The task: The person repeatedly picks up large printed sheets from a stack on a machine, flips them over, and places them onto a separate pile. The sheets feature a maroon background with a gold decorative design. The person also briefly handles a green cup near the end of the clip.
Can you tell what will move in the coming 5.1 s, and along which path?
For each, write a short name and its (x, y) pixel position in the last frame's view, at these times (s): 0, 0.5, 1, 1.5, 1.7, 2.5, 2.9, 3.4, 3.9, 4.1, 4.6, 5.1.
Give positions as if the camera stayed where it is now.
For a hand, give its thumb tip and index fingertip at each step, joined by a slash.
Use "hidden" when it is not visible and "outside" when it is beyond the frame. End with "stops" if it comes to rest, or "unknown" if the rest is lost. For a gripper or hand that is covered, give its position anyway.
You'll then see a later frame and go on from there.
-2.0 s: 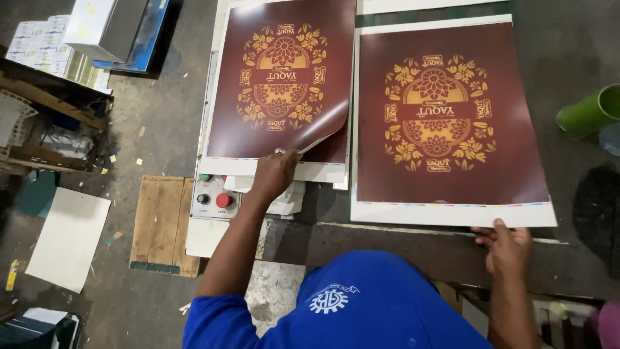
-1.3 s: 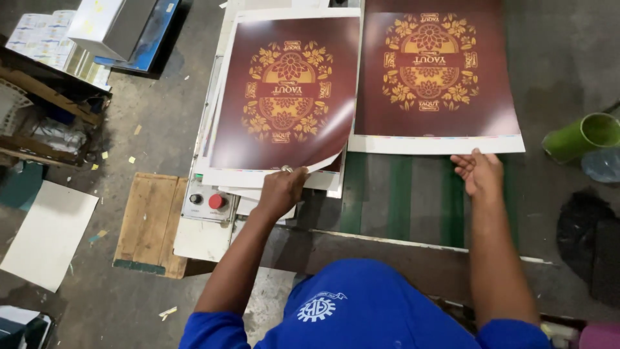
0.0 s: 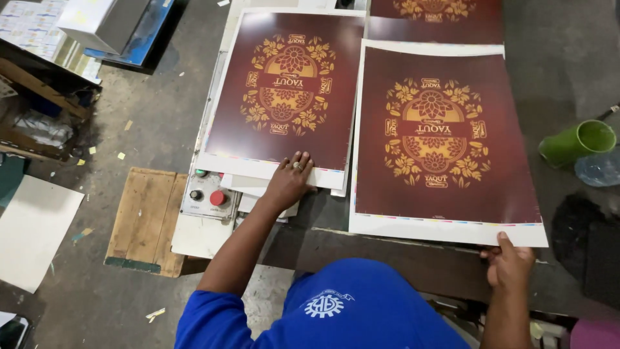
maroon sheet with gold design: (439, 136) (433, 128) (431, 78) (437, 28) (437, 7) outside outside hidden hidden hidden hidden hidden
maroon sheet with gold design: (287, 89) (296, 82) (300, 73) (314, 49) (321, 46) (362, 102) (446, 105) (429, 59) (431, 28) stops
maroon sheet with gold design: hidden hidden hidden hidden hidden (284, 66) (284, 66) (300, 47) (299, 75) (325, 130) (418, 146) (431, 129)
maroon sheet with gold design: hidden hidden hidden hidden hidden hidden hidden hidden (224, 98) (224, 98) (224, 98) (280, 100)
left hand: (314, 189)/(310, 160) (303, 172)/(300, 170) (300, 180)/(303, 173) (304, 179)/(305, 169) (302, 181)/(305, 169) (349, 190)/(353, 179) (305, 184)/(298, 154) (295, 167)/(296, 160) (301, 171)/(301, 157) (360, 211)/(362, 194) (318, 186)/(303, 157) (291, 163)/(291, 163)
right hand: (501, 232)/(501, 229) (486, 226)/(488, 221) (478, 162)/(476, 159) (477, 111)/(475, 108) (475, 85)/(472, 84) (422, 185)/(417, 180) (498, 203)/(499, 196) (480, 138)/(477, 135) (411, 178)/(407, 168) (374, 210)/(365, 198) (473, 232)/(478, 223) (482, 215)/(485, 208)

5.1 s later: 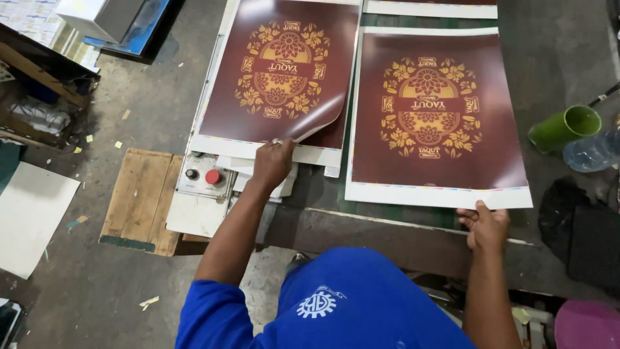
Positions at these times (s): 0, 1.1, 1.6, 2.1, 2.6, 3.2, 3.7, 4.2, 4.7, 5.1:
maroon sheet with gold design: (431, 111) (427, 14) outside outside outside hidden hidden hidden hidden hidden
maroon sheet with gold design: (284, 74) (307, 45) (343, 17) (401, 78) (435, 61) (446, 18) stops
maroon sheet with gold design: hidden hidden (278, 42) (278, 42) (295, 43) (314, 41) (366, 116) (437, 150) (432, 115) (450, 30)
maroon sheet with gold design: hidden hidden hidden hidden hidden (268, 87) (268, 87) (268, 87) (286, 112) (326, 176)
left hand: (292, 146)/(292, 146) (298, 165)/(302, 157) (328, 163)/(335, 140) (322, 170)/(314, 148) (290, 151)/(290, 147) (287, 149)/(289, 141) (356, 201)/(356, 189) (301, 165)/(295, 148) (295, 172)/(295, 173) (320, 212)/(320, 204)
right hand: (479, 200)/(482, 194) (462, 85)/(459, 85) (405, 134)/(397, 126) (456, 177)/(460, 170) (477, 170)/(478, 165) (454, 148)/(452, 141) (409, 194)/(411, 185) (502, 234)/(512, 222) (475, 182)/(474, 178) (444, 200)/(444, 191)

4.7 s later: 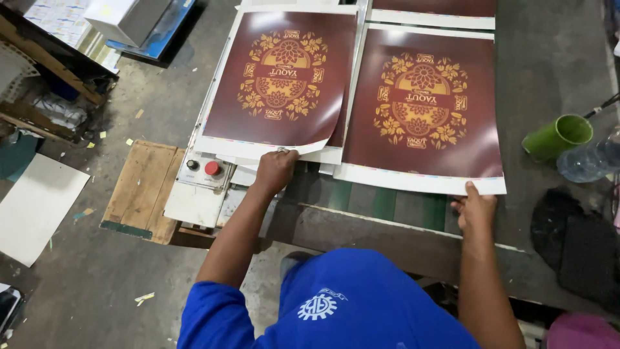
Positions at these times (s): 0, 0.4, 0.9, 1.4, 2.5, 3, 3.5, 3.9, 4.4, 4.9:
maroon sheet with gold design: (422, 105) (435, 19) (435, 19) (435, 19) (435, 19) hidden hidden hidden hidden hidden
maroon sheet with gold design: (282, 79) (310, 120) (341, 128) (416, 133) (450, 85) (455, 56) outside stops
maroon sheet with gold design: hidden (241, 86) (241, 86) (279, 54) (324, 102) (332, 102) (336, 96) (360, 105) (445, 103) (435, 85)
left hand: (293, 159)/(293, 160) (314, 196)/(314, 188) (351, 196)/(351, 189) (304, 141)/(306, 130) (321, 188)/(322, 184) (327, 196)/(329, 188) (334, 190)/(337, 182) (401, 211)/(402, 197) (331, 190)/(331, 179) (312, 204)/(313, 196)
right hand: (468, 182)/(468, 179) (437, 197)/(438, 189) (419, 209)/(420, 201) (499, 243)/(508, 232) (481, 175)/(479, 173) (478, 140)/(476, 138) (453, 137)/(455, 141) (401, 196)/(395, 196) (493, 197)/(496, 189) (466, 169)/(464, 165)

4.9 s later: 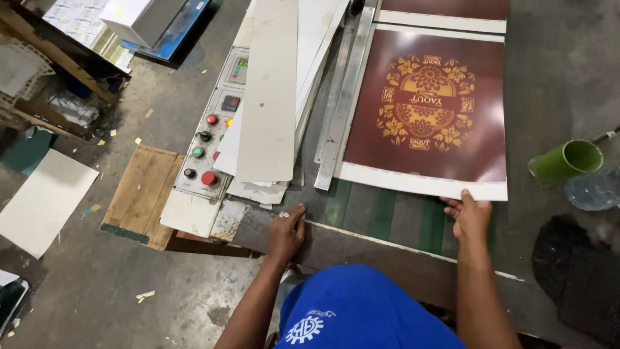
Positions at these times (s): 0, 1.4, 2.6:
maroon sheet with gold design: (428, 106) (425, 35) (425, 35)
left hand: (302, 217)/(303, 209) (201, 177)/(191, 169) (207, 191)/(191, 184)
right hand: (464, 190)/(463, 184) (460, 253)/(471, 248) (528, 172)/(575, 179)

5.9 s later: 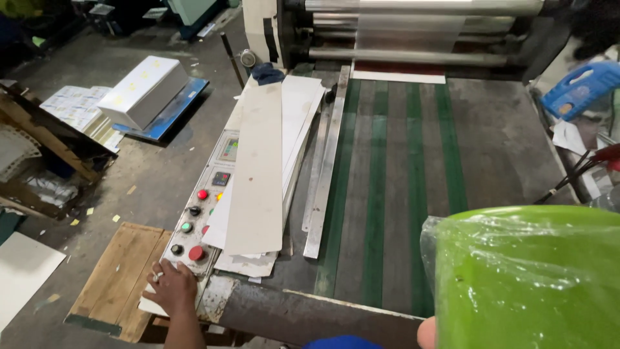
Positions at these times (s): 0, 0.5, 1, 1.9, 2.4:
green cup: hidden hidden (506, 255) (495, 207) (488, 205)
left hand: (181, 265)/(165, 262) (182, 259)/(165, 256) (181, 259)/(163, 256) (287, 233)/(256, 214) (269, 243)/(255, 219)

